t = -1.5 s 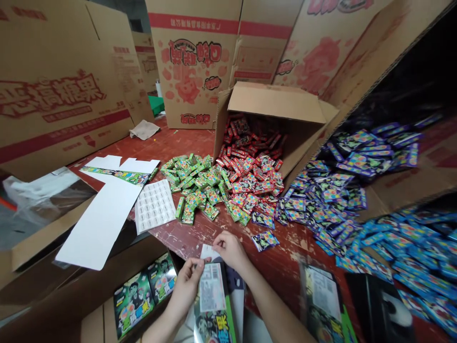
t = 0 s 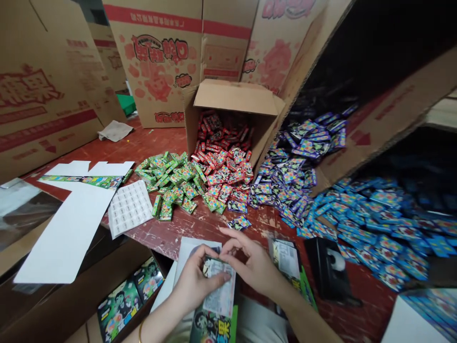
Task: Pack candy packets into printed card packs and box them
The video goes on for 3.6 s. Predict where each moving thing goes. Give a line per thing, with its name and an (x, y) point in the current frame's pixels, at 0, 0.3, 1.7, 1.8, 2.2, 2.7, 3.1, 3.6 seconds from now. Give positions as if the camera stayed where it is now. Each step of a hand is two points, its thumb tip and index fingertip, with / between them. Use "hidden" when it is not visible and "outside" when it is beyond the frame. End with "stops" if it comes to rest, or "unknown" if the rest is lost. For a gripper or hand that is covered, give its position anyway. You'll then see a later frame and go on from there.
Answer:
green and black printed card pack: (215, 307) (218, 309) (220, 273) (227, 286) (232, 300) (233, 313) (241, 318) (242, 317)
left hand: (227, 275)/(219, 261) (229, 274)/(224, 262) (215, 243)/(205, 228) (228, 256)/(214, 232) (229, 275)/(219, 257) (235, 276)/(232, 273) (242, 268)/(242, 275) (258, 295)/(245, 276)
right hand: (226, 255)/(218, 230) (231, 257)/(228, 233) unknown

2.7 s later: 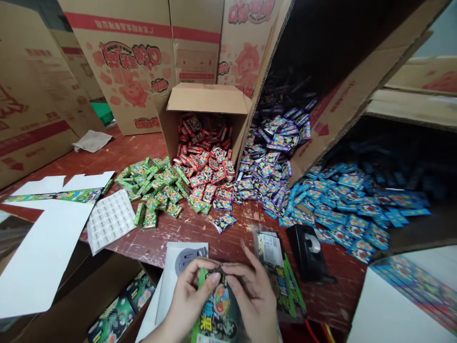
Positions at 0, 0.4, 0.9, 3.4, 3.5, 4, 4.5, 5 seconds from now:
green and black printed card pack: (216, 311) (224, 314) (226, 313) hidden hidden hidden hidden hidden
white sticker sheet: (174, 281) (174, 281) (174, 281) (174, 281) (174, 281) (150, 285) (184, 257) (198, 262)
grey round plastic disc: (186, 263) (186, 263) (186, 263) (186, 263) (186, 263) (215, 257) (235, 257) (235, 257)
left hand: (218, 273)/(216, 271) (223, 264)/(225, 271) (241, 288)/(229, 271) (161, 255)/(157, 260) (167, 265)/(160, 271) (163, 267)/(158, 280) (206, 285)/(208, 261) (195, 258)/(195, 252)
right hand: (233, 273)/(244, 247) (240, 266)/(242, 245) (246, 261)/(249, 267) unknown

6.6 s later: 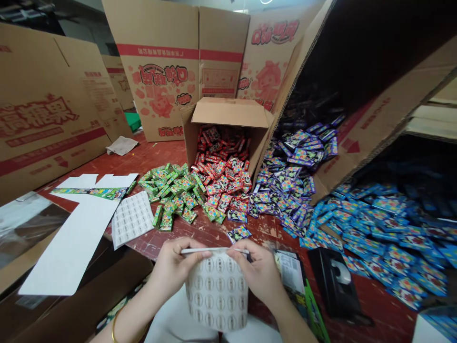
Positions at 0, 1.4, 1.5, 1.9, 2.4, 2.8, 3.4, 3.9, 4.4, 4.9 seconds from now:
green and black printed card pack: (292, 281) (292, 281) (292, 281) (292, 281) (292, 281) (292, 281) (309, 297) outside hidden outside
white sticker sheet: (217, 289) (207, 284) (205, 279) (201, 279) (205, 276) stops
grey round plastic disc: hidden hidden hidden (240, 267) (213, 266) (218, 265) (221, 272) stops
left hand: (209, 252)/(206, 256) (192, 243)/(179, 259) (194, 248)/(185, 256) (195, 247)/(191, 250) (202, 251)/(198, 255) (230, 300)/(235, 281) (269, 290)/(287, 284) (286, 272)/(288, 279) (240, 299)/(224, 315) (278, 297)/(272, 298)
right hand: (230, 248)/(230, 257) (228, 247)/(234, 262) (225, 248)/(231, 263) (240, 269)/(243, 254) (213, 277)/(214, 259) (267, 262)/(264, 259) (288, 261)/(299, 271) (308, 274)/(311, 269) (387, 327)/(378, 334) (314, 308)/(314, 281)

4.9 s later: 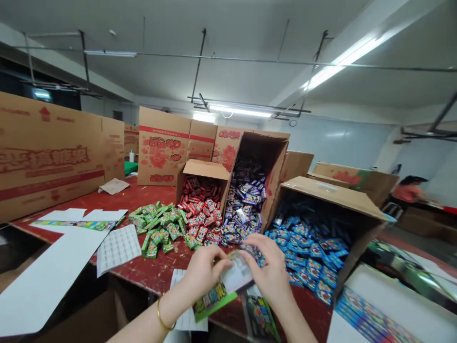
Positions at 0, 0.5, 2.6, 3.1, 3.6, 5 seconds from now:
green and black printed card pack: (223, 284) (216, 283) hidden hidden hidden (209, 297)
blue candy packet: hidden hidden hidden hidden (282, 277) (253, 267)
left hand: (231, 260)/(229, 266) (219, 253)/(214, 262) unknown
right hand: (242, 250)/(244, 243) (247, 254)/(238, 248) (272, 282)/(274, 288) unknown

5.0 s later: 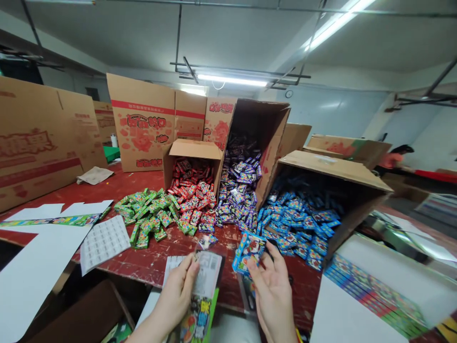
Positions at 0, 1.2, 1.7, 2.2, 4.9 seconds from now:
green and black printed card pack: (200, 295) (188, 287) (190, 277) (196, 273) (188, 268)
left hand: (201, 267)/(207, 258) (182, 262)/(186, 265) (185, 255)/(188, 258) (192, 255)/(197, 258) (181, 251)/(185, 259)
right hand: (250, 257)/(259, 238) (213, 244)/(211, 245) (212, 248)/(211, 239) (196, 227)/(196, 233) (220, 224)/(223, 220)

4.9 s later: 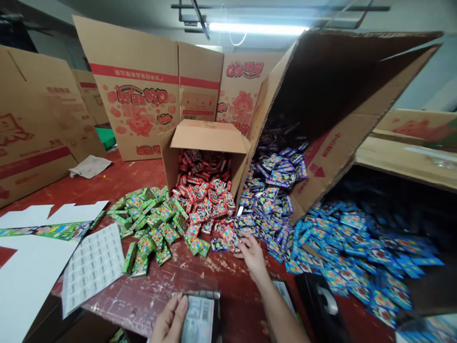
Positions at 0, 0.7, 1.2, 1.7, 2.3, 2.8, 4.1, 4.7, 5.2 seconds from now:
green and black printed card pack: (198, 326) outside (188, 340) (184, 331) outside outside outside outside outside
red candy packet: (236, 245) (219, 307) hidden hidden hidden hidden hidden hidden hidden
green candy packet: hidden hidden hidden (174, 244) (198, 292) (193, 317) hidden hidden hidden
left hand: (187, 299)/(193, 300) (206, 310)/(214, 309) (177, 311)/(185, 308) (169, 306)/(178, 304) (185, 305)/(193, 306) (186, 328)/(183, 314) (182, 329)/(184, 326) (198, 332)/(200, 332) (196, 308)/(193, 310)
right hand: (240, 242)/(243, 232) (207, 289)/(203, 292) (185, 243)/(183, 245) (172, 239)/(175, 238) (203, 290)/(200, 287) (207, 332)/(209, 311) (197, 330)/(195, 325) (213, 321)/(210, 328) (213, 288)/(213, 289)

